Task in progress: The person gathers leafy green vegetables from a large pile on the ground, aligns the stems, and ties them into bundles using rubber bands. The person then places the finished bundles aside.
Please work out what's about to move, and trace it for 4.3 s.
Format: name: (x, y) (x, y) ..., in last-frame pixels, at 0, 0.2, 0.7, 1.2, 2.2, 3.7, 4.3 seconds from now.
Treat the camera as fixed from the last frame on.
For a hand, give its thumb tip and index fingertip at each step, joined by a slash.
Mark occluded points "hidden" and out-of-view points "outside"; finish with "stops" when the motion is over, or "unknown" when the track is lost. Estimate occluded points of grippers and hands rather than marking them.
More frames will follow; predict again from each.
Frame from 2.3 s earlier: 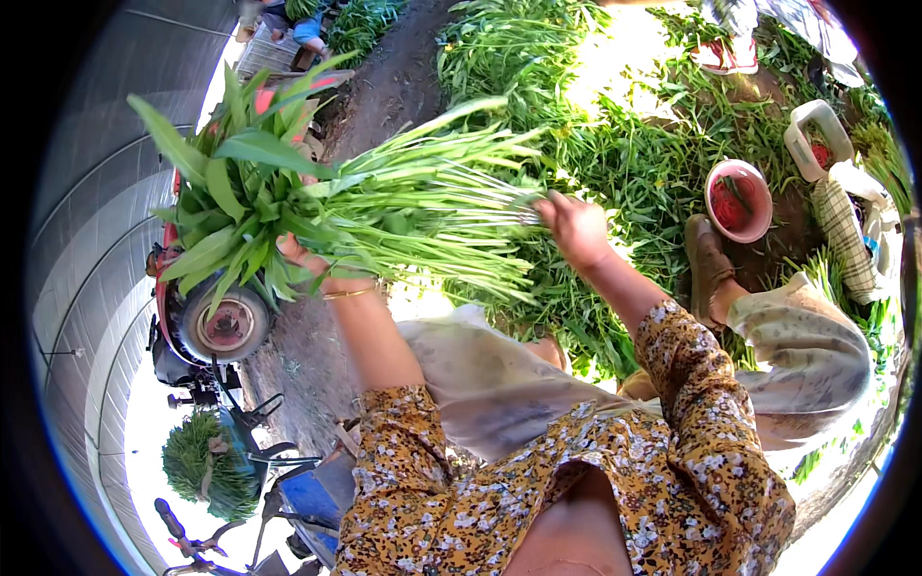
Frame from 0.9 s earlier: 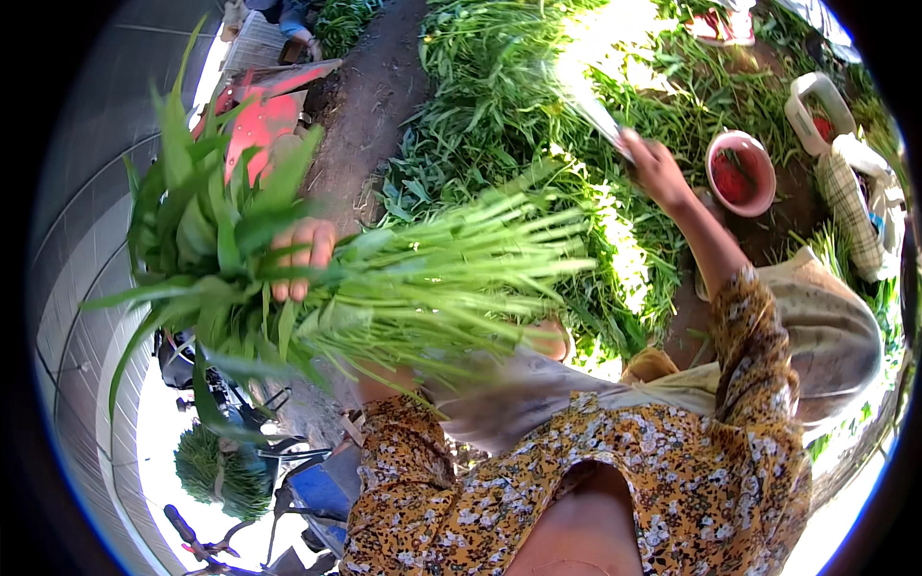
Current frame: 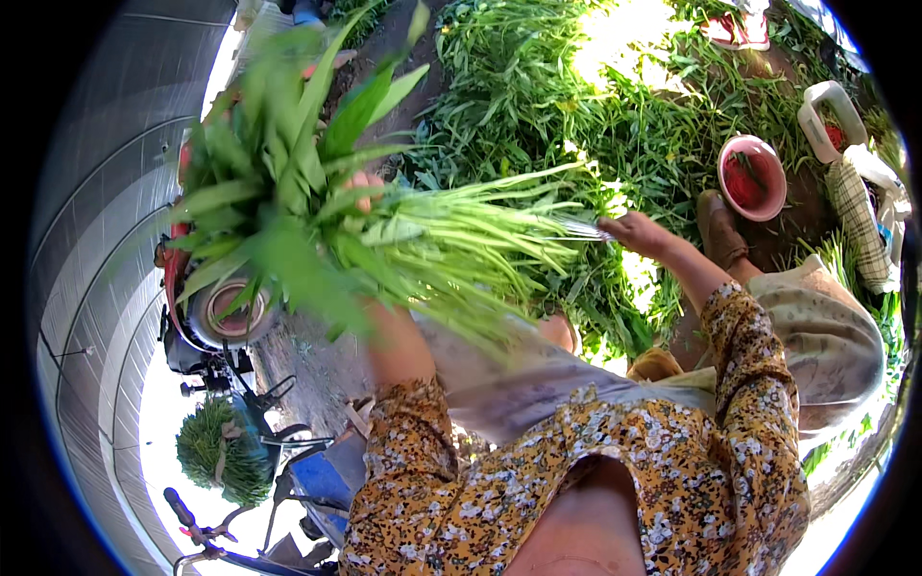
bunch of leafy green vegetables: (360, 223) (335, 217) (317, 193) (323, 188) (345, 180) (593, 208) (590, 222)
metal comb tool with wire tines: (576, 229) (638, 216) (596, 211) (552, 208) (508, 195) (676, 243) (676, 243)
left hand: (304, 243)/(325, 211) (258, 266)/(270, 220) (256, 203)/(270, 169) (286, 166)/(276, 162) (298, 172)/(295, 170) (587, 244)/(598, 245) (586, 244)/(601, 259)
right hand: (603, 224)/(616, 247) (650, 213)/(654, 222) (642, 247)/(644, 249) (604, 227)/(590, 215) (562, 199)/(572, 197) (584, 233)/(585, 224) (595, 242)/(573, 242)

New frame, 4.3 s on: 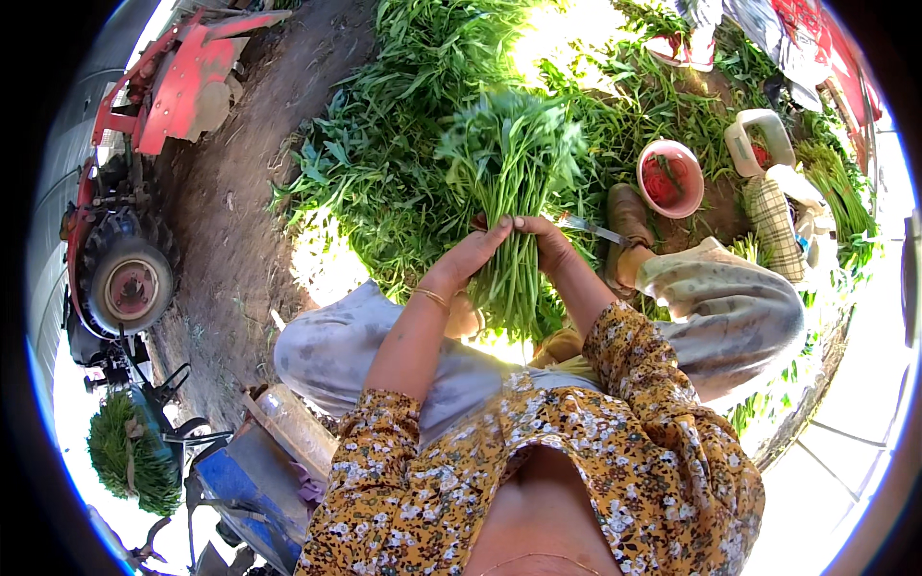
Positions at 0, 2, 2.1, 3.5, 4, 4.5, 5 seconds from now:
bunch of leafy green vegetables: (511, 199) (518, 183) (520, 179) (523, 196) (482, 117) (480, 91) (459, 104)
left hand: (507, 220)/(517, 238) (533, 246)/(526, 228) (532, 245)/(525, 226) (538, 274)/(538, 254) (492, 221)/(492, 183) (478, 207)/(479, 162) (467, 204)/(462, 166)
right hand: (516, 219)/(490, 218) (540, 194)/(529, 197) (546, 190)/(531, 192) (552, 202)/(528, 222) (537, 135)/(534, 143) (542, 119)/(561, 102) (566, 127)/(584, 100)

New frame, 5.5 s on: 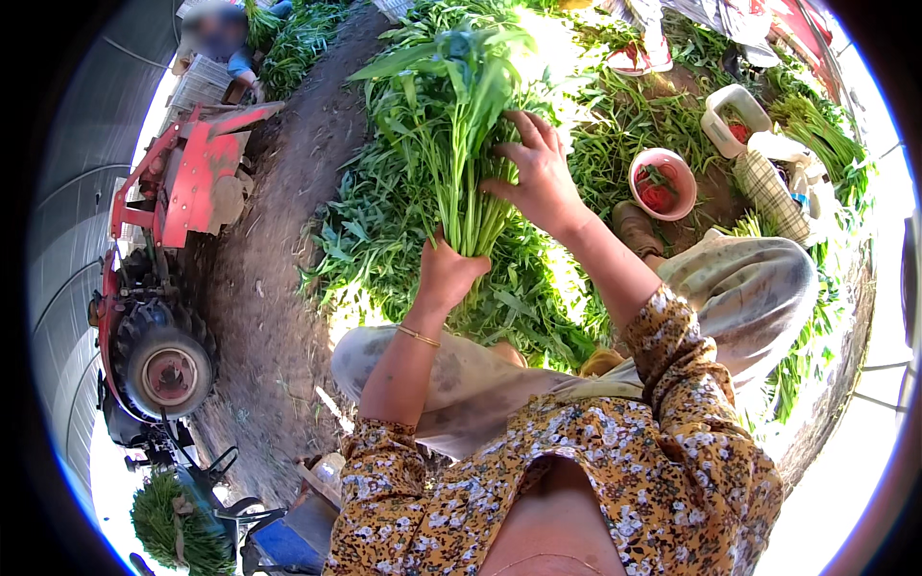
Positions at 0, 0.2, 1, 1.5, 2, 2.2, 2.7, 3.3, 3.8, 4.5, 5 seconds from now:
bunch of leafy green vegetables: (461, 161) (475, 166) (520, 211) (480, 209) (450, 179) (451, 183) (478, 193) (498, 211) (501, 213) (510, 209) (487, 198)
left hand: (485, 259)/(480, 228) (482, 262)/(475, 231) (471, 266)/(474, 254) (465, 282)/(463, 254) (468, 261)/(463, 230) (475, 263)/(472, 230) (489, 271)/(486, 242) (497, 288)/(500, 260) (490, 286)/(489, 258) (497, 286)/(495, 257) (491, 277)/(490, 250)
right hand: (493, 181)/(500, 150) (529, 158)/(535, 151) (626, 105)/(632, 83) (624, 83)/(621, 82) (497, 238)/(496, 229) (498, 238)/(500, 230) (529, 161)/(531, 160) (555, 159)/(557, 136) (519, 231)/(536, 215) (542, 186)/(541, 181) (500, 188)/(504, 170)

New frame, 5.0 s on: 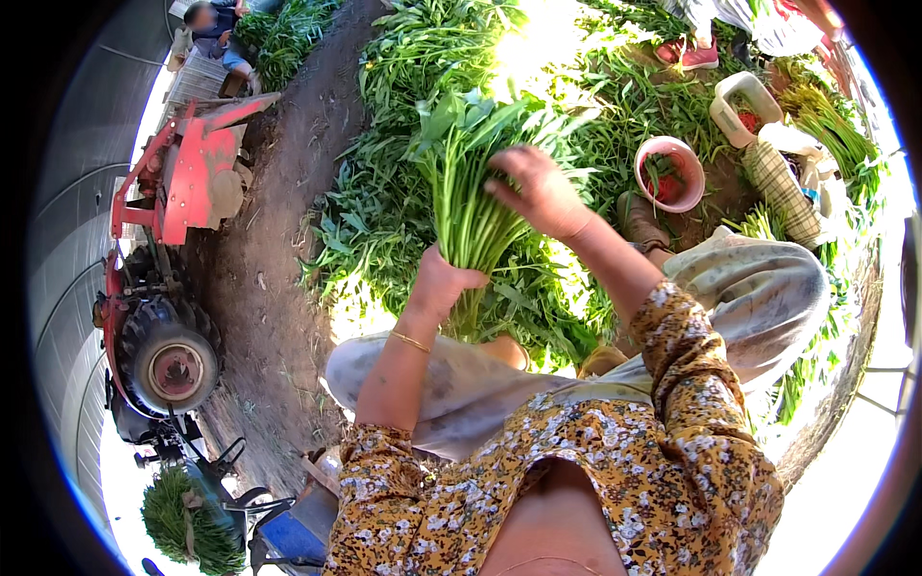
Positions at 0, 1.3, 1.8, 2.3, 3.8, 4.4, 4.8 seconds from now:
bunch of leafy green vegetables: (480, 194) (462, 188) (438, 183) (474, 195) (478, 224) (483, 218) (470, 222)
left hand: (485, 277)/(484, 248) (463, 268)/(461, 239) (462, 272)/(457, 233) (485, 277)/(483, 245) (493, 267)/(496, 249) (502, 278)/(501, 254) (479, 271)/(485, 252)
right hand: (493, 185)/(496, 165) (586, 135)/(590, 126) (475, 251)/(478, 247) (511, 176)/(521, 180) (539, 207)/(545, 222) (493, 171)/(502, 179) (667, 75)/(675, 80)

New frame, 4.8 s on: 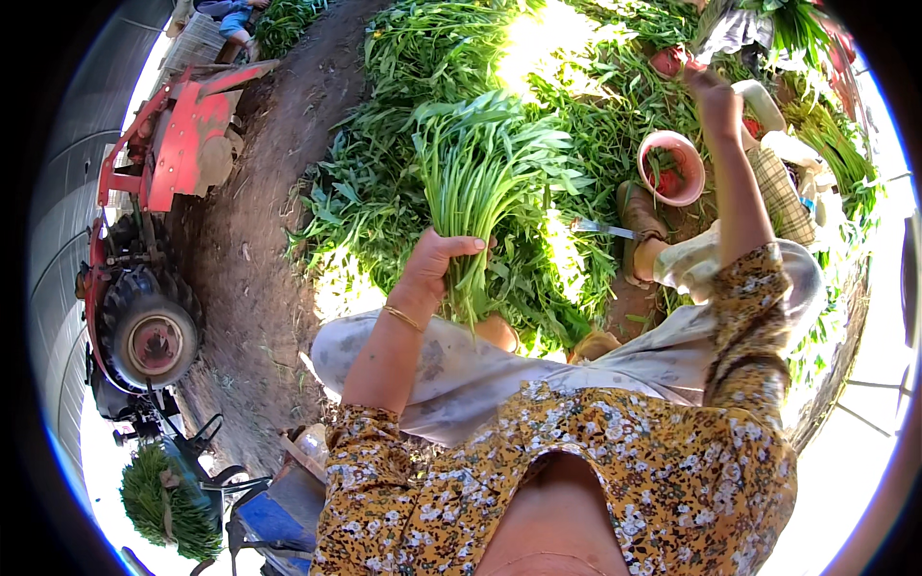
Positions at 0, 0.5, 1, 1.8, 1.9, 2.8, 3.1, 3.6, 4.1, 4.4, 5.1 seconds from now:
bunch of leafy green vegetables: (473, 194) (524, 240) (513, 230) (424, 218) (427, 217) (512, 203) (485, 226) (443, 204) (460, 210) (453, 195) (444, 198)
left hand: (480, 245)/(486, 227) (450, 225)/(505, 250) (500, 196)/(493, 145) (424, 149)/(403, 103) (426, 149)/(404, 109) (464, 178)/(472, 153) (434, 173)/(463, 104) (442, 156)/(429, 119) (449, 157)/(438, 126) (429, 148)/(420, 121) (414, 117)/(356, 104)
right hand: (680, 71)/(687, 76) (519, 276)/(453, 226) (512, 223)/(473, 205) (447, 196)/(454, 152) (448, 168)/(456, 149) (494, 201)/(475, 174) (494, 241)/(456, 230) (481, 152)/(478, 122) (458, 100)/(464, 95) (454, 149)/(462, 120) (445, 197)/(432, 165)

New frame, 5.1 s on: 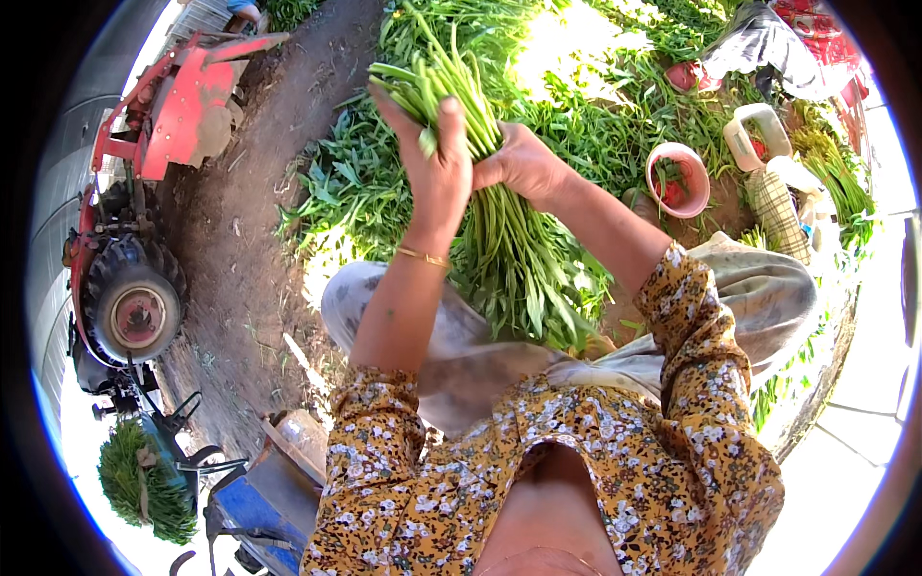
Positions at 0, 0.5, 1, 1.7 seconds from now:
bunch of leafy green vegetables: (490, 187) (688, 91) (693, 185) (656, 166)
left hand: (449, 97)/(383, 77) (344, 141)/(316, 118) (222, 257)/(228, 250) (345, 223)/(353, 223)
right hand: (467, 185)/(454, 151) (679, 119)/(666, 87) (692, 210)/(698, 177) (438, 158)/(464, 143)

